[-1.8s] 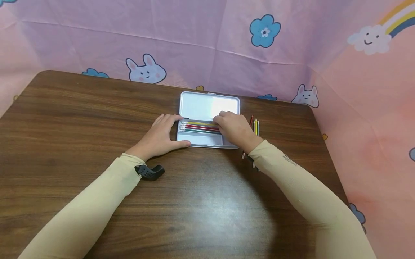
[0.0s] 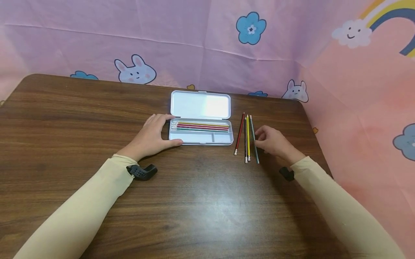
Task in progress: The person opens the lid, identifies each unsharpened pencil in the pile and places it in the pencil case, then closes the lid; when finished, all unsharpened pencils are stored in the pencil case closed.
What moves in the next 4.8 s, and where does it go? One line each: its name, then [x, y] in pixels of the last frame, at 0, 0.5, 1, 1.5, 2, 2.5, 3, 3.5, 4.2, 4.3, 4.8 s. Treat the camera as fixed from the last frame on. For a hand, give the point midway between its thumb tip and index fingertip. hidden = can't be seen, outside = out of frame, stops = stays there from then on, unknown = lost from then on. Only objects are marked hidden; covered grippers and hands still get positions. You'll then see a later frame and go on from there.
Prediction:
teal unsharpened pencil: [255, 139] [258, 136] [264, 134] [264, 132] [266, 132] [262, 120] [233, 117] [207, 121] [200, 122] stops
right hand: [249, 138] [253, 142] [261, 140] [264, 141] [266, 141] [266, 134] [243, 126] [225, 126] [211, 122] [209, 122] [206, 124]

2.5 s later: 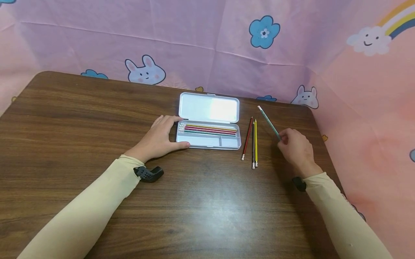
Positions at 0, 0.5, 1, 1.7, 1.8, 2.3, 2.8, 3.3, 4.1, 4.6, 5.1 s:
teal unsharpened pencil: [272, 125] [242, 122] [216, 124] [208, 124] stops
right hand: [274, 139] [252, 130] [233, 130] [219, 125] [217, 125] [214, 126] [213, 127] [241, 118] [243, 124] [232, 125] [236, 124]

